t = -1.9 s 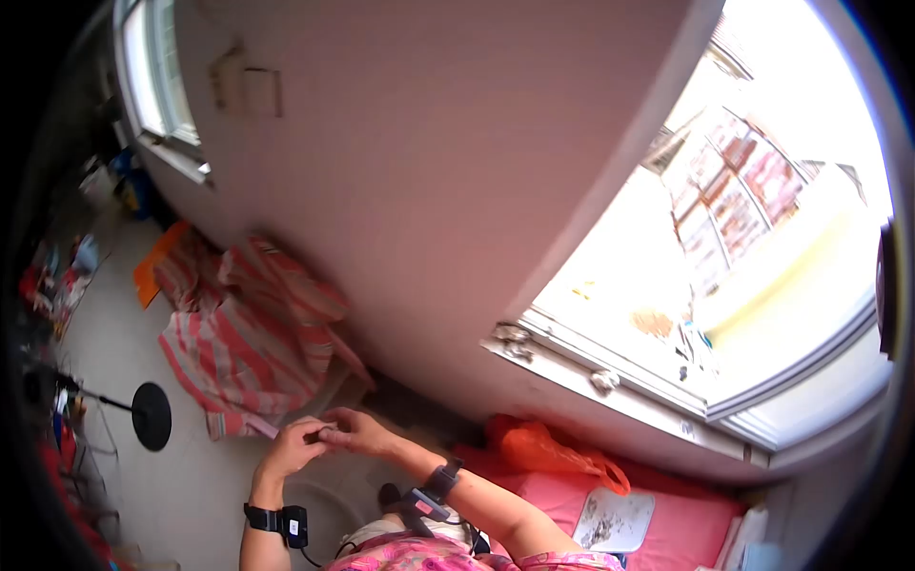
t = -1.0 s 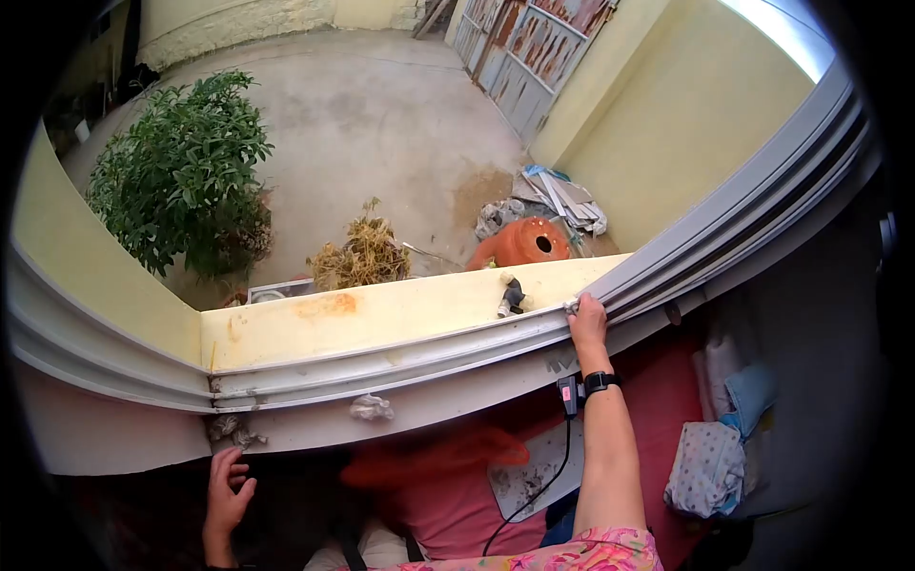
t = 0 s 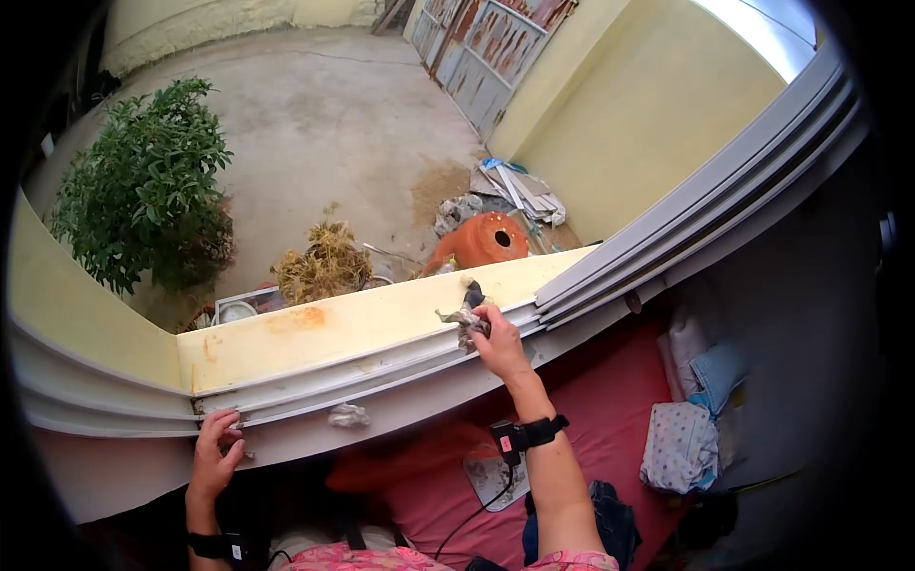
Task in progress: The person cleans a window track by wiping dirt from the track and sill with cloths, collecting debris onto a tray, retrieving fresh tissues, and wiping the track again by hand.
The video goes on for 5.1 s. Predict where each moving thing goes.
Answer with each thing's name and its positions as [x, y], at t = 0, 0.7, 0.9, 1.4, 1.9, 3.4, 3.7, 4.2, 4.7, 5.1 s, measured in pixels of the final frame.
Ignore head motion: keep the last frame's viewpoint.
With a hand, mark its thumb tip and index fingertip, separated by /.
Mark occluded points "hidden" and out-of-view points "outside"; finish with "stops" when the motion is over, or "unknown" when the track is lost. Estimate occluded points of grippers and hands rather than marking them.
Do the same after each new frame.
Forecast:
dirty grey cloth: [467, 327] [521, 318] [522, 318] [524, 316] [451, 330] [528, 326] [525, 329] [529, 322] [431, 363] [428, 358]
left hand: [241, 447]/[236, 419] [242, 451]/[239, 425] [237, 454]/[235, 428] [249, 446]/[248, 423] [240, 448]/[239, 426] [250, 445]/[252, 423] [250, 445]/[251, 424] [244, 447]/[245, 425] [250, 443]/[250, 422] [282, 441]/[285, 418]
right hand: [473, 330]/[477, 315] [528, 303]/[526, 301] [514, 309]/[511, 309] [538, 311]/[532, 308] [461, 330]/[454, 327] [541, 331]/[533, 318] [526, 333]/[530, 319] [527, 331]/[536, 315] [442, 364]/[439, 355] [433, 366]/[435, 352]

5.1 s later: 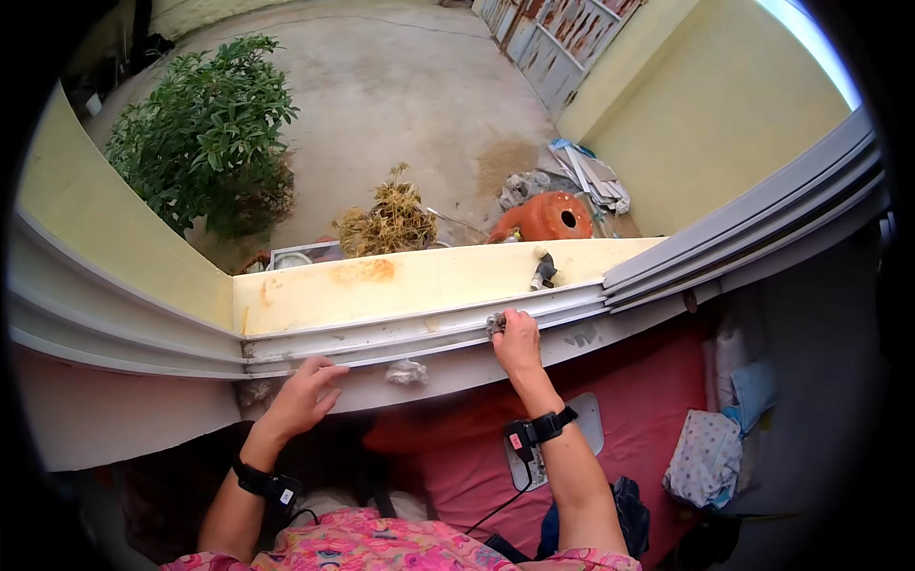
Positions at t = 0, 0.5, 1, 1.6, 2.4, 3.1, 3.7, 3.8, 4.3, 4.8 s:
dirty grey cloth: [496, 324] [495, 353] [502, 343] [499, 345] [503, 344] [505, 342] [489, 362] [491, 363] [504, 343] [489, 350]
crumpled white tissue: [406, 373] [419, 378] [559, 296] [586, 296] [613, 295] [583, 309] [568, 313] [566, 314] [553, 317] [600, 299]
left hand: [336, 392]/[344, 368] [414, 384]/[418, 378] [549, 302]/[550, 298] [597, 287]/[593, 286] [605, 297]/[604, 296] [582, 306]/[583, 309] [584, 309]/[581, 307] [574, 312]/[571, 310] [549, 312]/[541, 310] [595, 307]/[590, 304]
right hand: [499, 333]/[504, 319] [497, 360]/[508, 346] [501, 345]/[513, 341] [496, 347]/[511, 346] [500, 346]/[515, 343] [503, 345]/[516, 342] [502, 345]/[514, 342] [504, 343]/[516, 339] [503, 345]/[516, 342] [498, 346]/[505, 344]

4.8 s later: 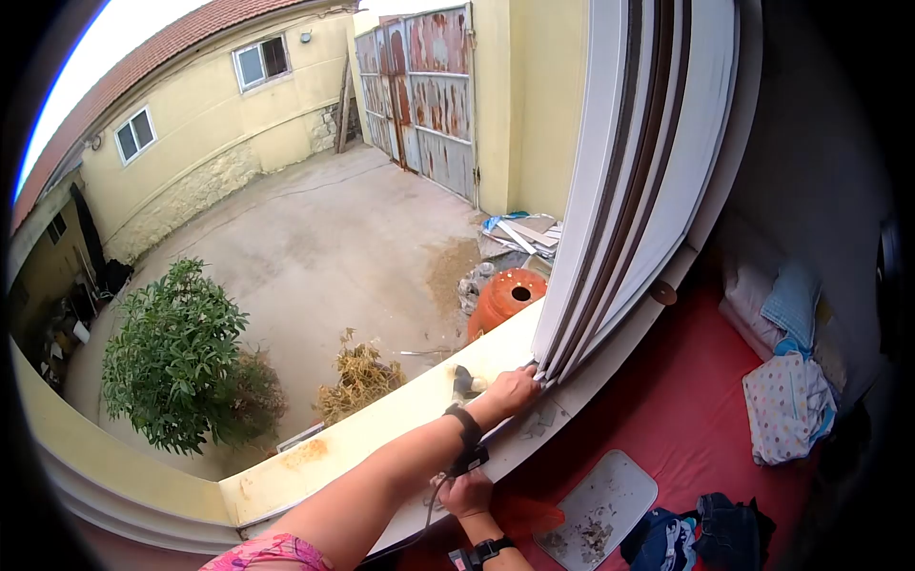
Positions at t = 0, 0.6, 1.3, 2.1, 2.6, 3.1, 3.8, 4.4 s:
dirty grey cloth: [437, 482] [443, 485] [449, 487] [465, 455] stops
crumpled white tissue: [538, 375] [474, 425] [390, 480] [414, 441] [520, 370] [418, 451] [461, 425] [540, 362]
left hand: [535, 387]/[530, 386] [509, 411]/[508, 409] [385, 497]/[383, 493] [404, 451]/[412, 448] [516, 388]/[512, 390] [408, 469]/[413, 456] [446, 435]/[461, 425] [529, 375]/[527, 375]
right hand: [445, 475]/[452, 470] [444, 474]/[455, 474] [454, 487]/[460, 478] [471, 456]/[476, 449] [467, 458]/[475, 451] [470, 455]/[475, 450] [468, 456]/[473, 449] [464, 460]/[472, 450]

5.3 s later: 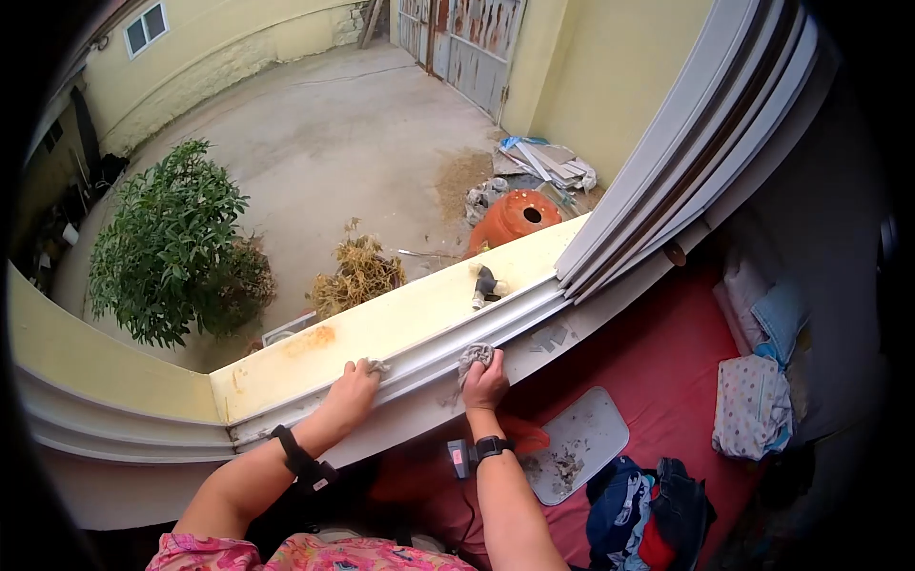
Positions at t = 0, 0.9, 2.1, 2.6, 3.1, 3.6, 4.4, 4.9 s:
dirty grey cloth: [475, 358] [417, 382] [434, 386] [443, 388] [440, 383] [430, 386] [432, 383] [424, 387]
crumpled white tissue: [377, 370] [215, 408] [270, 421] [264, 415] [258, 409] [251, 401] [269, 406] [280, 409]
left hand: [364, 393]/[375, 379] [208, 416]/[209, 402] [257, 416]/[260, 414] [238, 427]/[239, 429] [259, 419]/[260, 421] [242, 405]/[238, 396] [266, 425]/[269, 425] [270, 410]/[273, 406]

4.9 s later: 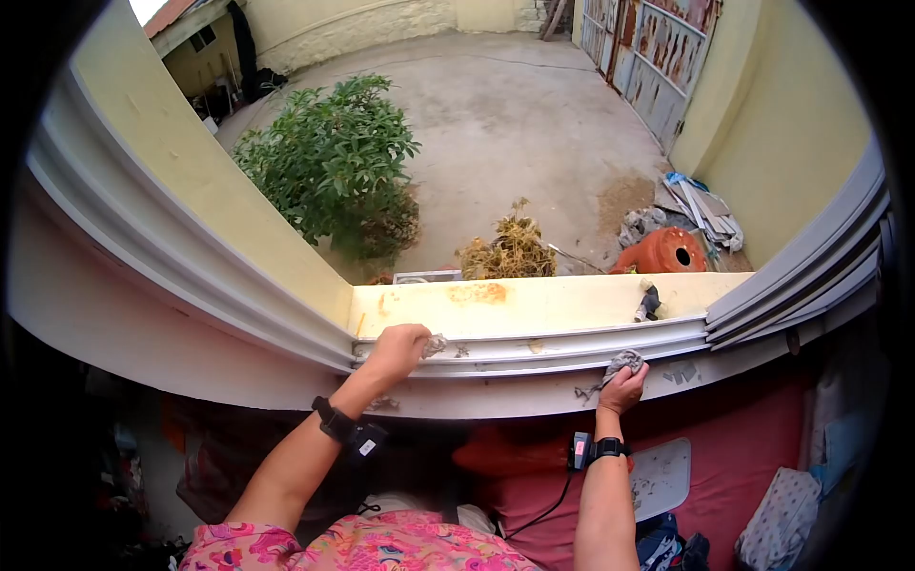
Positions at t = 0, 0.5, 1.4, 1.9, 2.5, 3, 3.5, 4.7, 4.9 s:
dirty grey cloth: [622, 364] [622, 364] [619, 365] [620, 369] [516, 395] stops
crumpled white tissue: [433, 344] [385, 351] [427, 348] [439, 344] [440, 348] [459, 348] stops
left hand: [423, 341]/[426, 338] [375, 347]/[373, 350] [424, 349]/[411, 351] [437, 349]/[427, 349] [431, 351]/[422, 350] [453, 349]/[445, 349] [444, 349]/[442, 346] [433, 352]/[434, 353] [434, 353]/[436, 353]
right hand: [631, 367]/[637, 361] [630, 367]/[637, 361] [628, 367]/[634, 362] [632, 369]/[631, 363] [513, 405]/[525, 379] [502, 382]/[510, 362] [468, 353]/[473, 348] [483, 353]/[482, 348] [484, 347]/[485, 347]

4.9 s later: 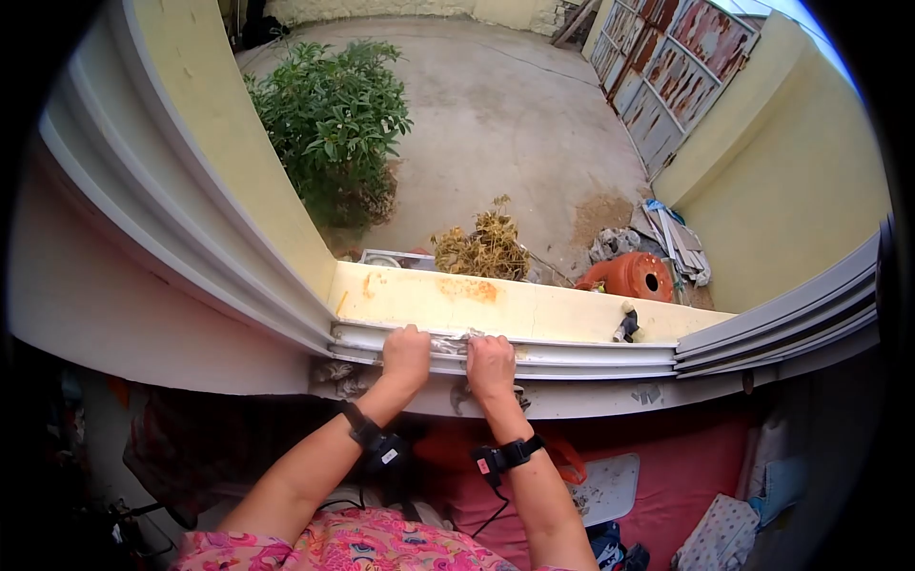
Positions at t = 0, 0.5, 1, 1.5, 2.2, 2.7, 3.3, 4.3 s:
crumpled white tissue: [448, 344] [451, 345] [470, 343] [475, 345] [482, 348] [473, 336] [564, 407] [574, 497]
left hand: [420, 345]/[421, 346] [450, 348]/[440, 343] [470, 349]/[448, 341] [457, 340]/[450, 336] [477, 344]/[466, 342] [475, 338]/[474, 334] [565, 409]/[568, 406] [574, 496]/[584, 491]
right hand: [473, 347]/[473, 346] [463, 348]/[461, 349] [561, 433]/[558, 426] [597, 482]/[594, 476] [569, 474]/[566, 468] [542, 452]/[539, 446] [514, 439]/[514, 430] [488, 563]/[489, 560]

